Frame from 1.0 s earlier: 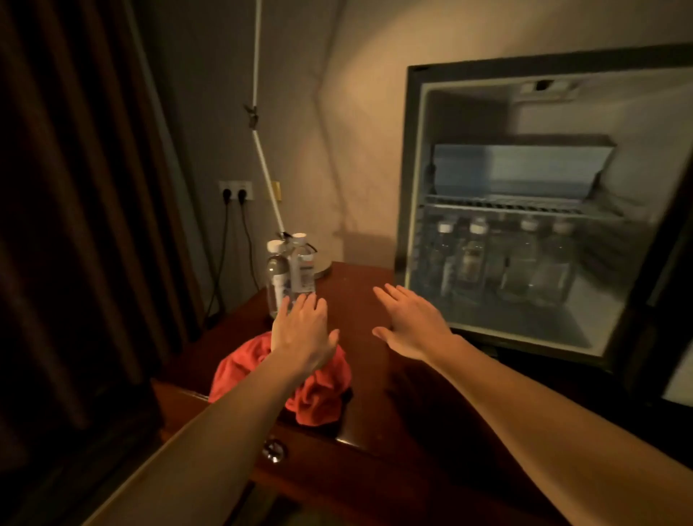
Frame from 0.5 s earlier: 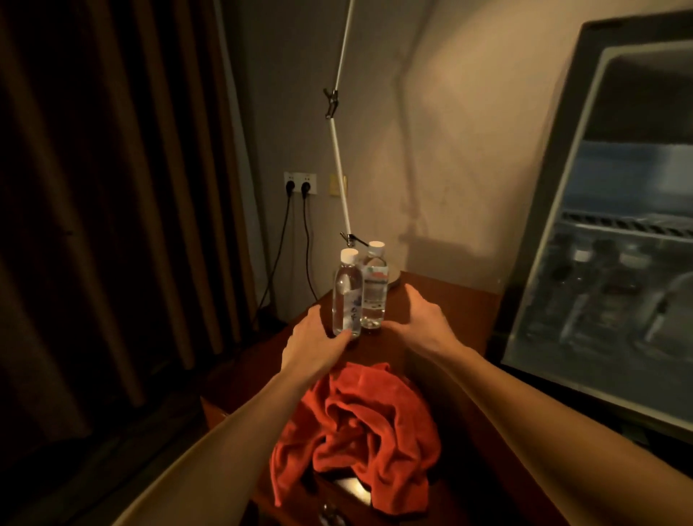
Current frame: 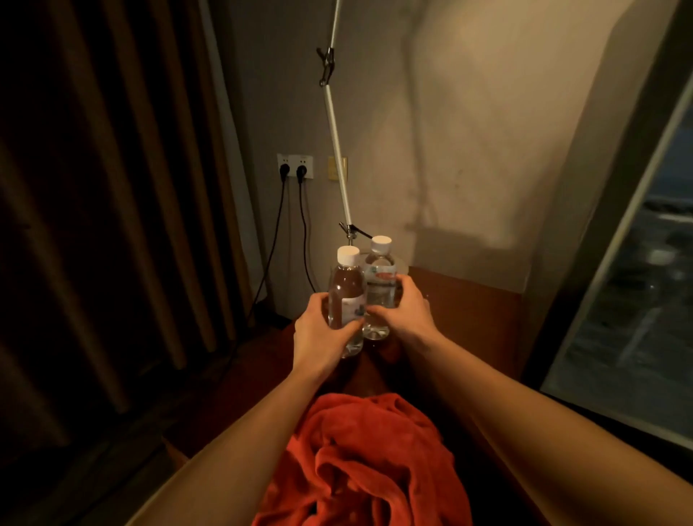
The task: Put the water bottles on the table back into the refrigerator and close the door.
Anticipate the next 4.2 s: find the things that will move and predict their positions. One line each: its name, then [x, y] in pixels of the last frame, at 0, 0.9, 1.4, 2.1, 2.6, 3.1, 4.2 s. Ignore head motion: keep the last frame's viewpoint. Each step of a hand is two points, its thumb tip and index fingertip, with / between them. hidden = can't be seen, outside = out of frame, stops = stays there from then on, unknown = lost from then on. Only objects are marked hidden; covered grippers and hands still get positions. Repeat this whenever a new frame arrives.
clear water bottle with white and blue label: [348, 302] [644, 395] outside outside stops
clear water bottle with white and red label: [379, 287] outside outside outside outside stops
left hand: [366, 320]/[337, 298] [669, 438]/[605, 391] outside outside outside outside unknown
right hand: [366, 312]/[386, 281] [688, 417]/outside outside outside outside outside unknown

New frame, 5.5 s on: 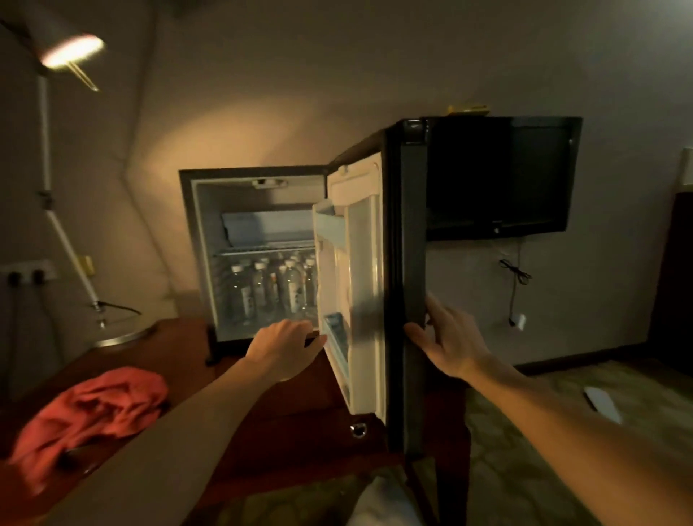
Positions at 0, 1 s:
mini refrigerator door: [371, 282] [282, 266]
left hand: [325, 336]/[310, 341] [183, 345]/[173, 351]
right hand: [407, 320]/[403, 303] [236, 318]/[239, 296]

